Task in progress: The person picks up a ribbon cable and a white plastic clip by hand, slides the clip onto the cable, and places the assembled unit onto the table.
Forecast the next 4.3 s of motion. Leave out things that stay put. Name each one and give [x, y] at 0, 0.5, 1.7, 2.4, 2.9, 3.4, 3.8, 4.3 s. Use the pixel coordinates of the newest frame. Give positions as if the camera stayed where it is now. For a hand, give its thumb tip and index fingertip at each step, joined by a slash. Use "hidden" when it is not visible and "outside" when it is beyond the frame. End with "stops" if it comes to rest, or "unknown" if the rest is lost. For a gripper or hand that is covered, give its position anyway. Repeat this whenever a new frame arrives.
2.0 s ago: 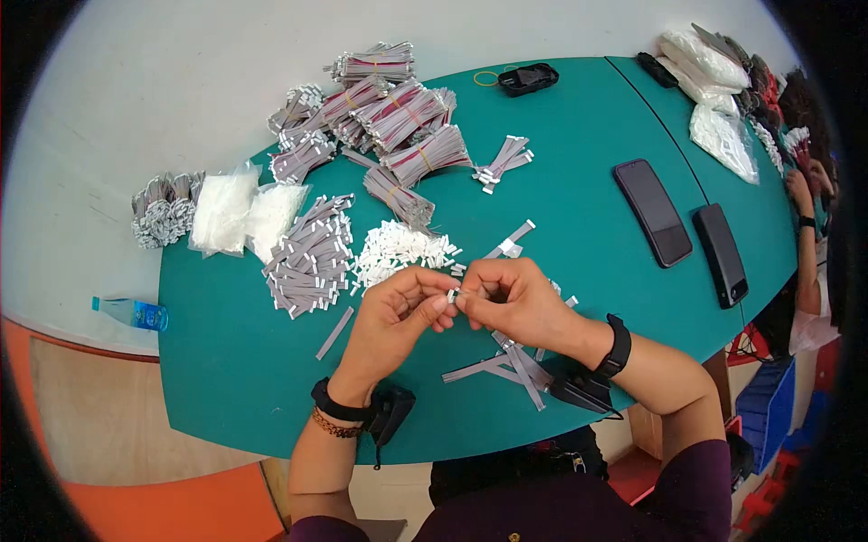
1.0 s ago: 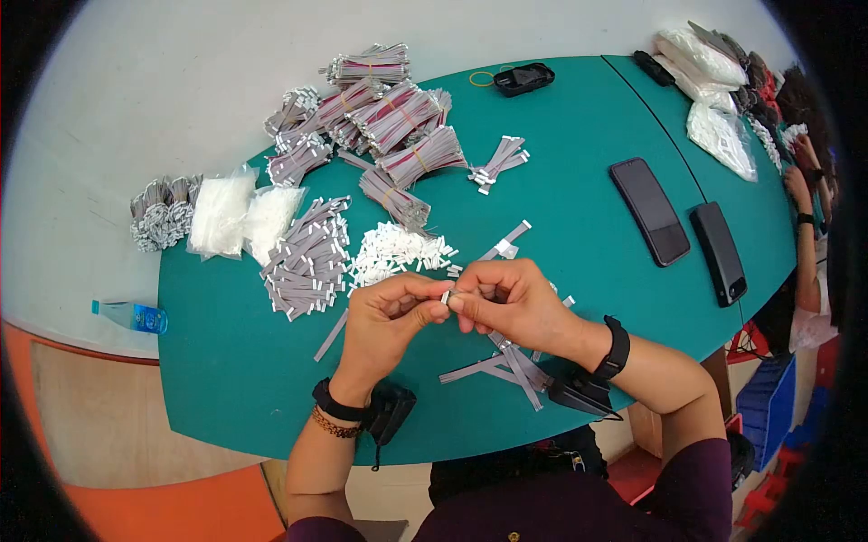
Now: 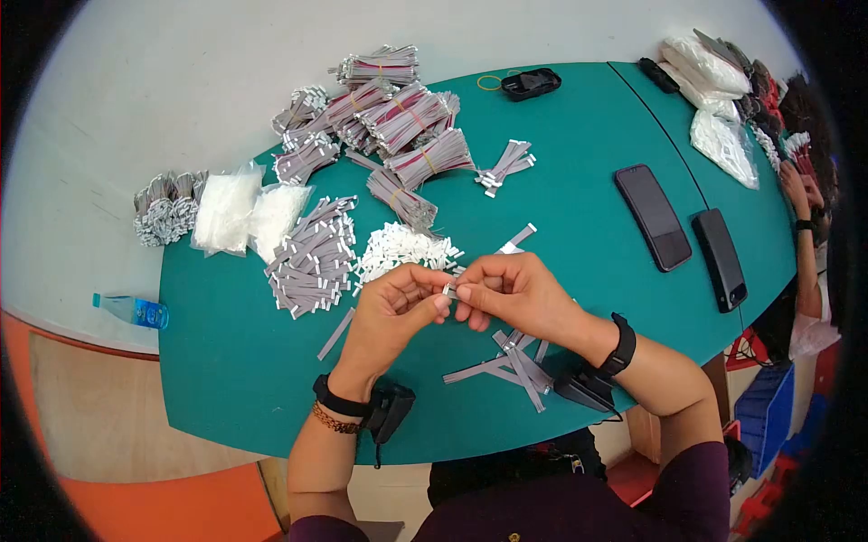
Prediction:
grey ribbon cable: [456, 286] [457, 297] [458, 307] [457, 311] [458, 310] [458, 304] [440, 288] [432, 285]
left hand: [445, 299]/[449, 283] [449, 297]/[450, 289] [441, 292]/[445, 304] [443, 296]/[447, 308] [446, 296]/[445, 307] [453, 300]/[445, 309] [425, 282]/[420, 291] [403, 271]/[403, 275]

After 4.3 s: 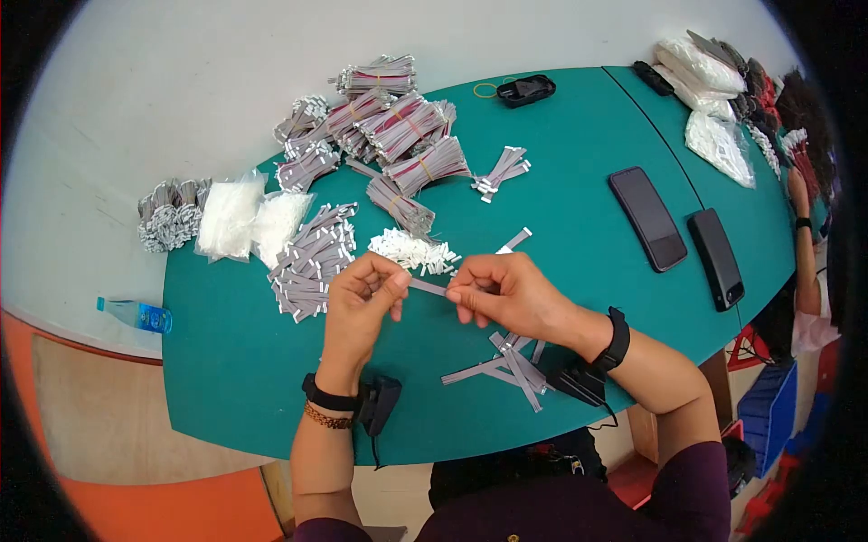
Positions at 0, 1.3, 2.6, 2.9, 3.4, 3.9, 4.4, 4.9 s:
grey ribbon cable: [475, 370] [444, 336] [456, 287] [469, 291] [456, 276] [450, 287] stops
left hand: [400, 274]/[400, 278] [370, 289]/[367, 281] [442, 289]/[443, 286] stops
right hand: [454, 295]/[458, 302] [454, 340]/[456, 330] [463, 298]/[466, 289] [461, 299]/[467, 290] [469, 275]/[460, 281] [460, 294]/[454, 298] stops

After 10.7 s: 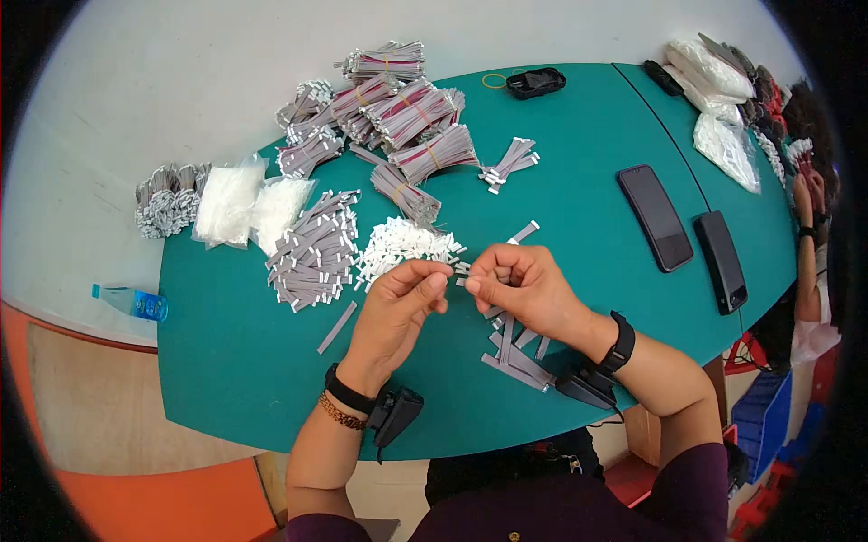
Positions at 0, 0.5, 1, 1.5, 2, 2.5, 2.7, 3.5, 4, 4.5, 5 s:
left hand: [438, 278]/[448, 271] [442, 282]/[456, 271] [446, 285]/[460, 274] [447, 285]/[459, 274] [446, 285]/[459, 275] [455, 288]/[460, 275] [458, 285]/[461, 274] [454, 282]/[460, 272] [454, 285]/[454, 292] [457, 285]/[460, 292] [449, 278]/[453, 281]

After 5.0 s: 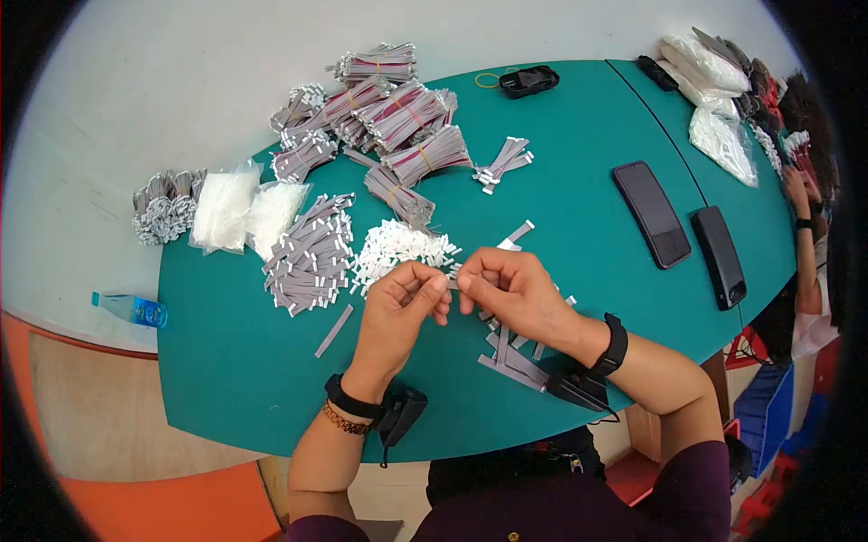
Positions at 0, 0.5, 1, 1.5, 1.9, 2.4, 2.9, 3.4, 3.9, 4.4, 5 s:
grey ribbon cable: [456, 285] [455, 282] [455, 288] [457, 287] [470, 306] [458, 296] [458, 296] stops

